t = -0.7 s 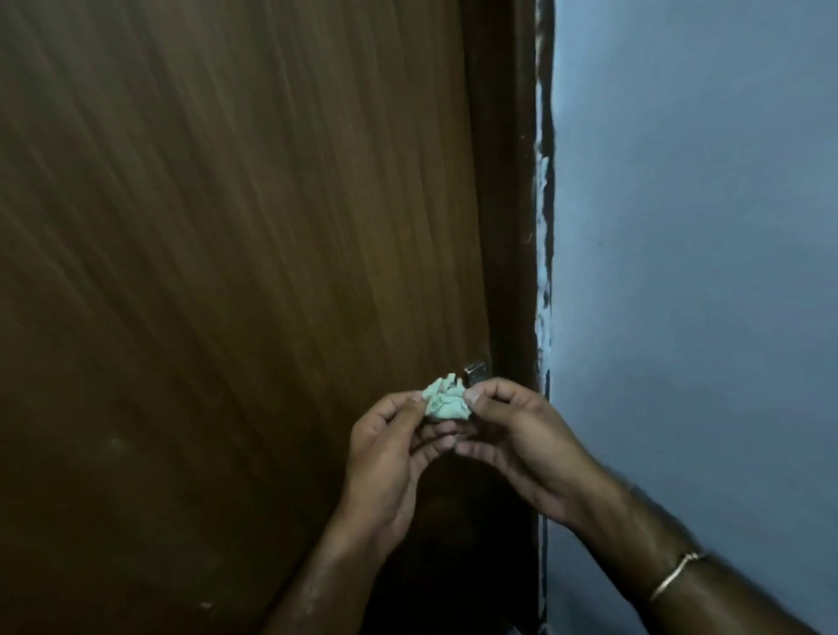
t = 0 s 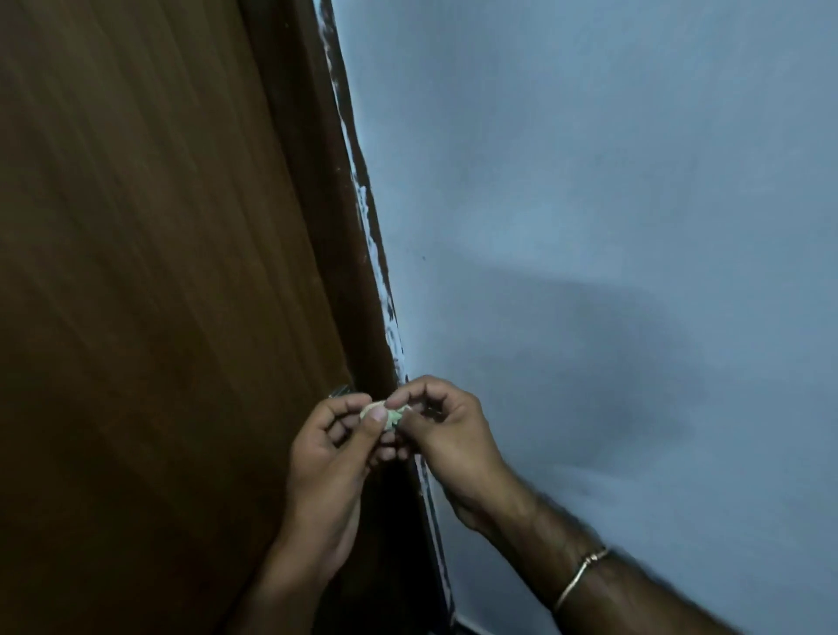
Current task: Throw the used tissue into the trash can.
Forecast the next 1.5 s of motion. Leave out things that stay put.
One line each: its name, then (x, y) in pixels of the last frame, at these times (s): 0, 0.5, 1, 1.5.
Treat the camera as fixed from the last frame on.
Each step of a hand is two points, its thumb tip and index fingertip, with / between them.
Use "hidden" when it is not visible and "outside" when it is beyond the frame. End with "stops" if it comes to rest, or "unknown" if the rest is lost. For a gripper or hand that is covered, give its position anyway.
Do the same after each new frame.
crumpled pale green tissue: (389, 416) (443, 411) (585, 498) outside
left hand: (380, 411)/(374, 399) (436, 414)/(436, 388) (588, 511)/(581, 482) outside
right hand: (389, 413)/(382, 408) (452, 426)/(459, 413) (598, 518)/(607, 494) outside

